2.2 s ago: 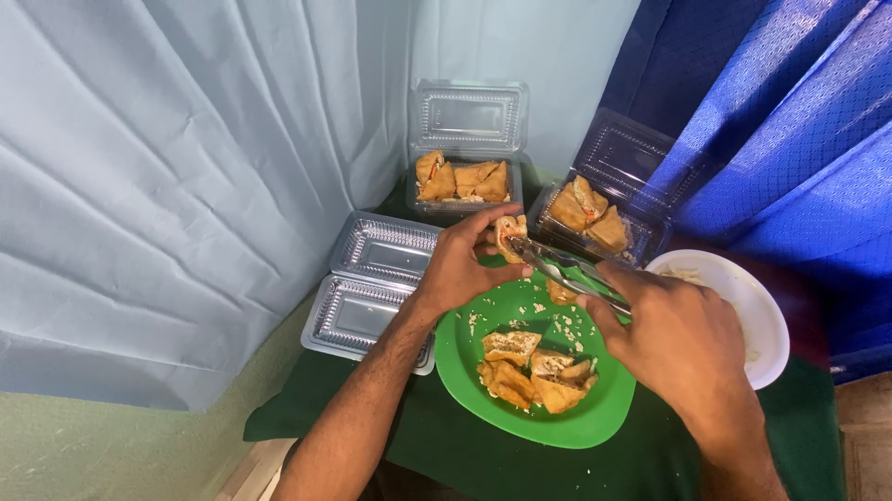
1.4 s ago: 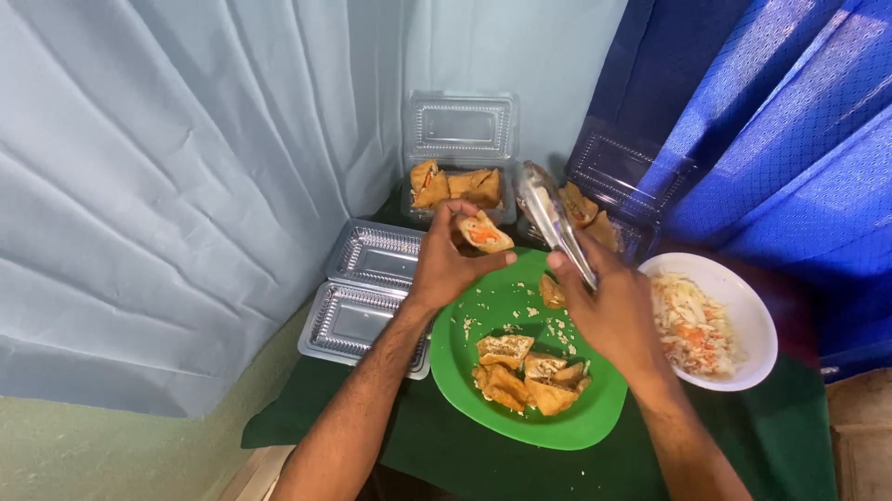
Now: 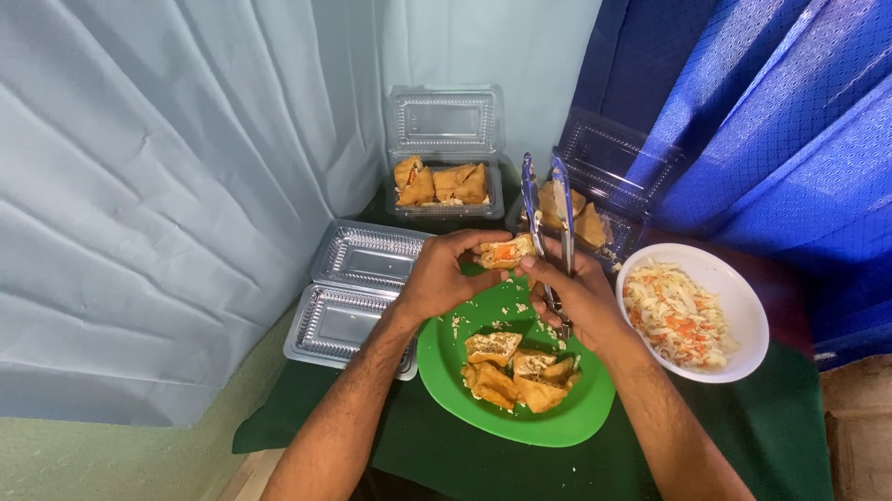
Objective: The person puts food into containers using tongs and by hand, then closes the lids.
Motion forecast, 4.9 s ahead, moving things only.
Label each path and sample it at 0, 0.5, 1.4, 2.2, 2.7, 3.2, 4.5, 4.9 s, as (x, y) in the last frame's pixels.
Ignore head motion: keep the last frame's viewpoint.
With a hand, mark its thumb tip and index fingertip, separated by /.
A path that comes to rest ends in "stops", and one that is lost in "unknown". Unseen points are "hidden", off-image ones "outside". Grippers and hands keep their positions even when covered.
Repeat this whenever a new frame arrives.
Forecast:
metal tongs: (552, 244) (556, 244) (558, 245) (559, 245) (540, 245) (530, 248) (561, 247) (566, 247)
stuffed fried tofu piece: (506, 252) (511, 252) (511, 252) (509, 241) (483, 218) (462, 208) (467, 211) (469, 213)
left hand: (507, 278)/(510, 234) (506, 278)/(502, 236) (508, 280)/(501, 235) (499, 254)/(490, 224) (463, 222)/(470, 214) (442, 204)/(446, 203) (453, 214)/(453, 202) (453, 215)/(454, 203)
right hand: (523, 259)/(524, 239) (526, 259)/(527, 239) (524, 268)/(527, 238) (521, 264)/(525, 239) (521, 255)/(510, 247) (528, 256)/(517, 242) (544, 248)/(548, 227) (550, 245)/(554, 225)

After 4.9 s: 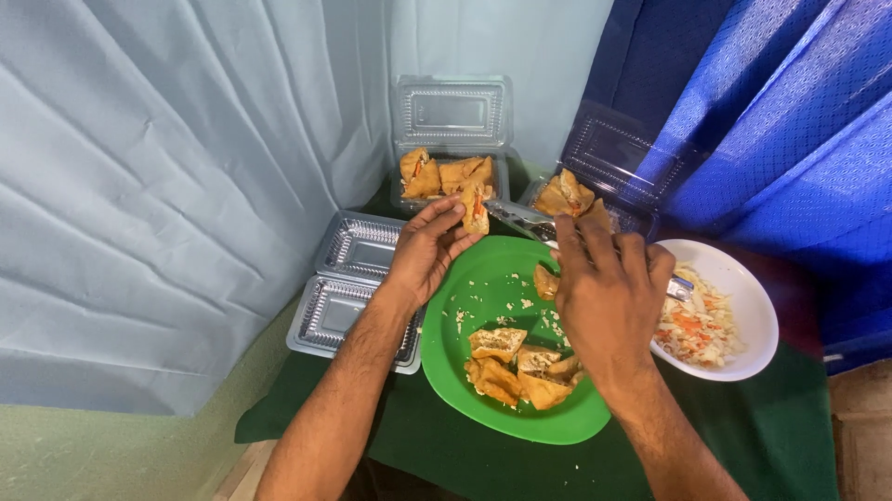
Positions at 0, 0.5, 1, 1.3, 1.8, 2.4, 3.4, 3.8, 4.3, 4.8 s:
metal tongs: (574, 244) (575, 244) (575, 248) (575, 248) (573, 247) (578, 244) (587, 230) (588, 229) (582, 240) (623, 228)
right hand: (558, 242)/(563, 221) (569, 247)/(566, 225) (563, 249)/(563, 229) (563, 249)/(562, 227) (558, 251)/(560, 227) (565, 251)/(570, 224) (575, 247)/(599, 206) (578, 250)/(597, 211) (567, 260)/(586, 218) (626, 258)/(635, 211)

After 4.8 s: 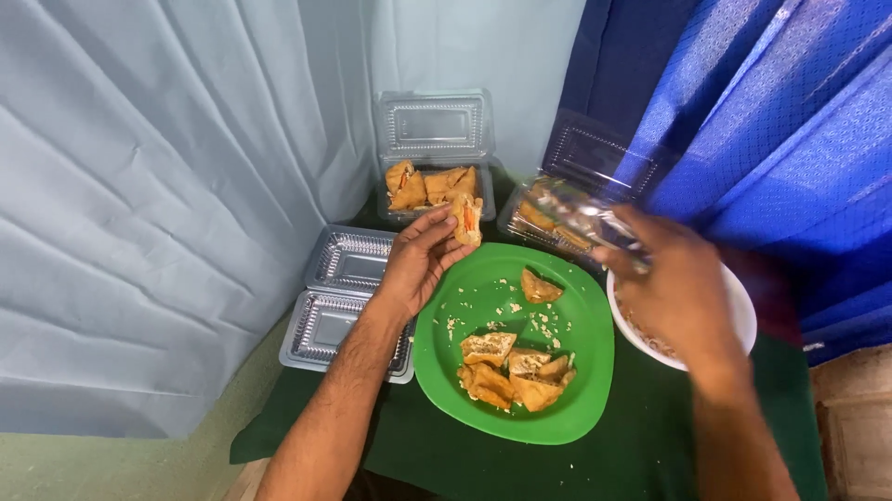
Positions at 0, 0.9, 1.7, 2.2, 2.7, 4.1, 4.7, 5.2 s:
metal tongs: (599, 227) (716, 306) (685, 273) (571, 263) (552, 255) (541, 298) (548, 300) (569, 259)
left hand: (454, 226)/(455, 207) (456, 228)/(458, 210) (459, 234)/(463, 213) (465, 233)/(471, 217) (463, 228)/(470, 216) (444, 217)/(446, 204) (446, 219)/(448, 206) (452, 223)/(455, 209)
right hand: (603, 255)/(609, 210) (714, 324)/(709, 292) (687, 290)/(683, 265) (567, 279)/(572, 253) (555, 270)/(554, 245) (537, 316)/(547, 307) (552, 320)/(566, 304) (557, 271)/(570, 247)

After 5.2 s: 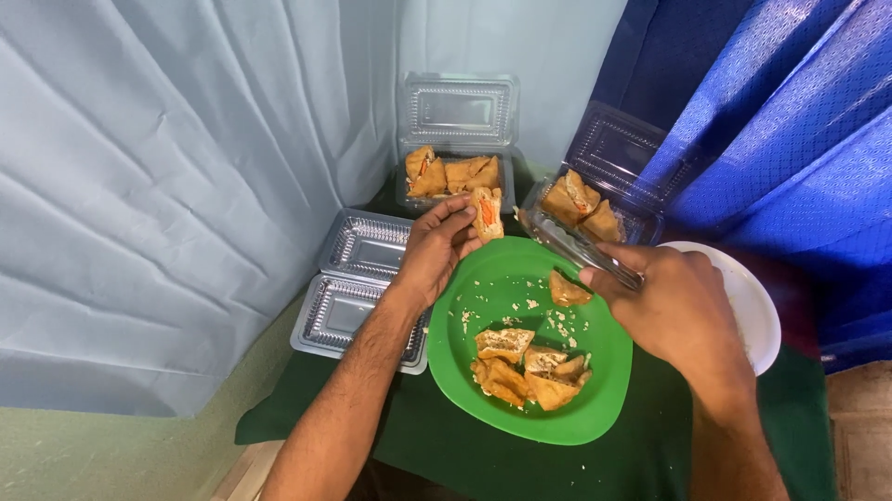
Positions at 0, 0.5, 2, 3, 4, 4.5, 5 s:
metal tongs: (599, 259) (576, 262) stops
right hand: (587, 271)/(600, 246) (559, 278)/(578, 245) (564, 283)/(575, 245) (562, 284)/(573, 243) (562, 282)/(571, 246) (568, 284)/(572, 254) (563, 280)/(569, 253)

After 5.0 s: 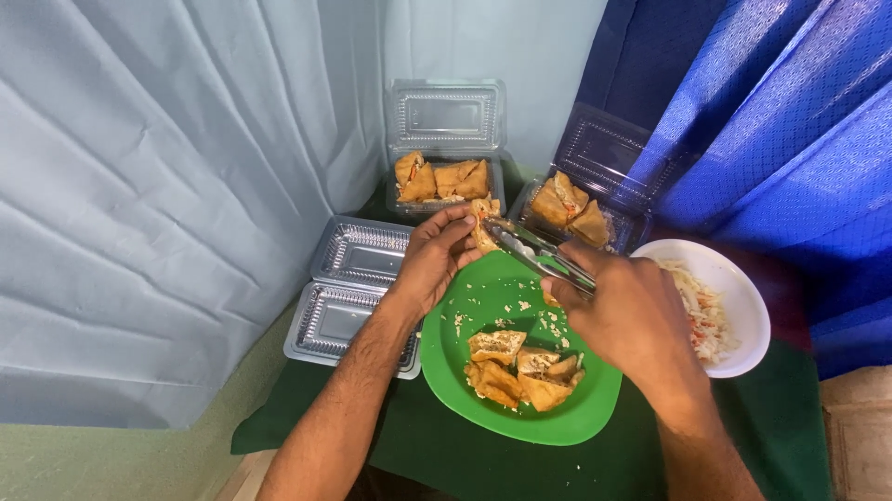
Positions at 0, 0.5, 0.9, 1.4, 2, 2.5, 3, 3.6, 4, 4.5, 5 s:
metal tongs: (562, 266) (573, 257) (574, 259) (576, 260) (576, 256) (697, 253) (741, 319) (739, 313) (630, 274) (573, 271) (571, 268)
stuffed fried tofu piece: (484, 224) (480, 222) (480, 221) (483, 223) (487, 225) (495, 232) (499, 233) (500, 235) (499, 234) stops
left hand: (473, 220)/(475, 209) (467, 219)/(469, 204) (483, 229)/(476, 195) (503, 260)/(481, 195) (508, 264)/(490, 197) (506, 268)/(494, 213) (508, 268)/(500, 214) (510, 272)/(502, 215) (511, 268)/(499, 212) (509, 265)/(496, 207) (510, 265)/(494, 206)
right hand: (552, 281)/(558, 254) (568, 278)/(578, 246) (566, 278)/(581, 246) (570, 280)/(584, 247) (573, 278)/(582, 245) (682, 263)/(692, 242) (737, 340)/(746, 318) (739, 329)/(741, 308) (632, 294)/(627, 282) (560, 287)/(574, 259) (564, 285)/(573, 246)

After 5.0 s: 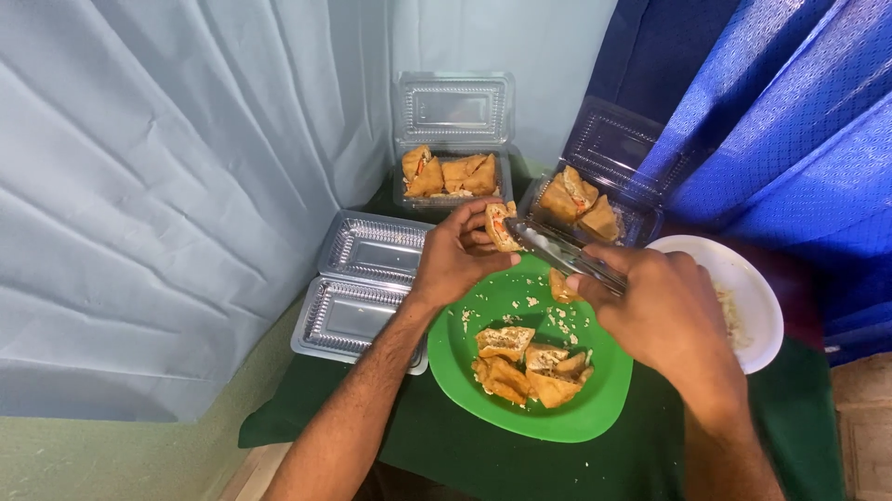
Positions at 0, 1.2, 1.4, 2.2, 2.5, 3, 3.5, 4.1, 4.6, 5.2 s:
metal tongs: (581, 264) (566, 261) (562, 263) (564, 265) (579, 256) (604, 251) (621, 252) (727, 272) (748, 305) (748, 322)
left hand: (518, 262)/(502, 202) (518, 258)/(502, 202) (517, 258)/(502, 202) (515, 258)/(498, 199) (515, 257)/(496, 197) (515, 260)/(499, 196) (511, 250)/(490, 208) (513, 252)/(505, 220) (514, 254)/(511, 218) (518, 261)/(517, 222)
right hand: (574, 282)/(583, 242) (565, 282)/(573, 247) (560, 284)/(568, 251) (562, 283)/(571, 248) (574, 277)/(585, 240) (591, 274)/(608, 235) (603, 270)/(619, 241) (728, 296)/(738, 261) (740, 324)/(749, 305) (737, 335)/(753, 309)

